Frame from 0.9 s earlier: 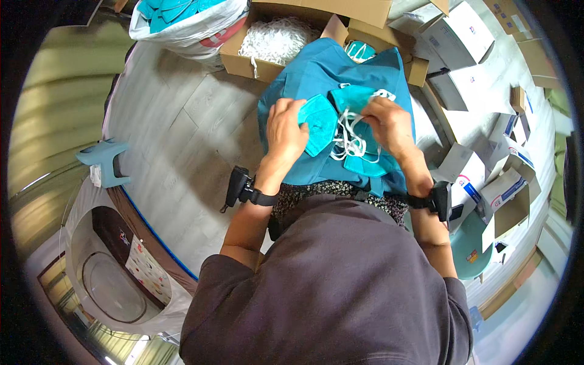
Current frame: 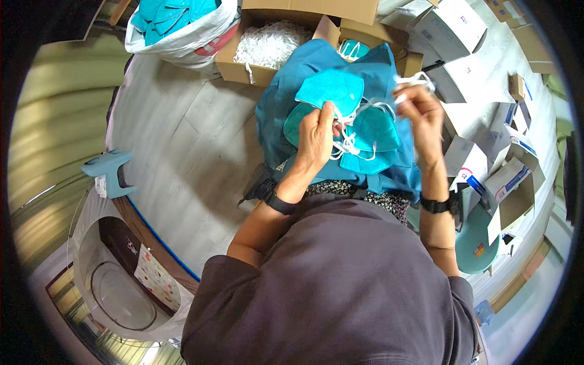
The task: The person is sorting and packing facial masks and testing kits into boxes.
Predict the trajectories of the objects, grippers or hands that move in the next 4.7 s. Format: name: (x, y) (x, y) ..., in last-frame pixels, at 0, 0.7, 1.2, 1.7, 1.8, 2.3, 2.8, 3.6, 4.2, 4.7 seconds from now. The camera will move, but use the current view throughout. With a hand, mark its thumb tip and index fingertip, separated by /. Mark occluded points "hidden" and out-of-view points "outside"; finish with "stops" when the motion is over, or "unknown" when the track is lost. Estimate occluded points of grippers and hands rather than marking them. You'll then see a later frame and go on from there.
teal folded face mask: (331, 91) (361, 97) (364, 78) (367, 91) (365, 89) (366, 108) (340, 87) (325, 138) (311, 121) (311, 121)
teal folded face mask: (374, 130) (374, 130) (374, 130) (374, 130) (374, 130) (374, 130) (374, 130) (374, 130) (380, 77) (362, 80)
bunch of white elastic ear straps: (412, 84) (382, 96) (384, 99) (378, 104) (374, 103) (399, 96) (358, 97) (411, 87) (387, 98) (376, 109)
left hand: (330, 103)/(340, 123) (362, 114)/(354, 119) (336, 92)/(359, 97) (362, 123)/(339, 95) (362, 119)/(353, 101) (355, 123)/(351, 127) (341, 108)/(337, 109) (355, 121)/(349, 103) (365, 87)/(353, 80) (365, 95)/(357, 91)
right hand: (400, 97)/(398, 97) (385, 97)/(383, 94) (393, 95)/(379, 92) (369, 106)/(372, 104) (364, 108)/(369, 106) (411, 87)/(411, 87) (350, 113)/(359, 111) (426, 84)/(424, 80) (371, 111)/(381, 102) (359, 112)/(369, 107)

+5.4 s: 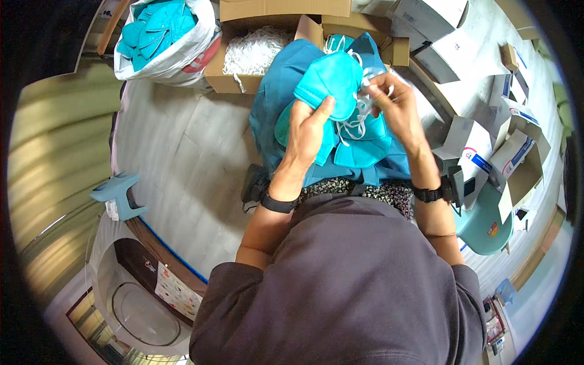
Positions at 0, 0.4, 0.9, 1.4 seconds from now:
teal folded face mask: (330, 85) (331, 99) (360, 107) (342, 97)
bunch of white elastic ear straps: (370, 84) (366, 89) (387, 91) (358, 98)
left hand: (336, 97)/(337, 84) (344, 114)/(337, 94) (337, 115)/(330, 108) (340, 104)/(335, 104)
right hand: (368, 88)/(368, 91) (372, 96)/(371, 91) (369, 93)/(365, 90) (338, 101)/(344, 99)

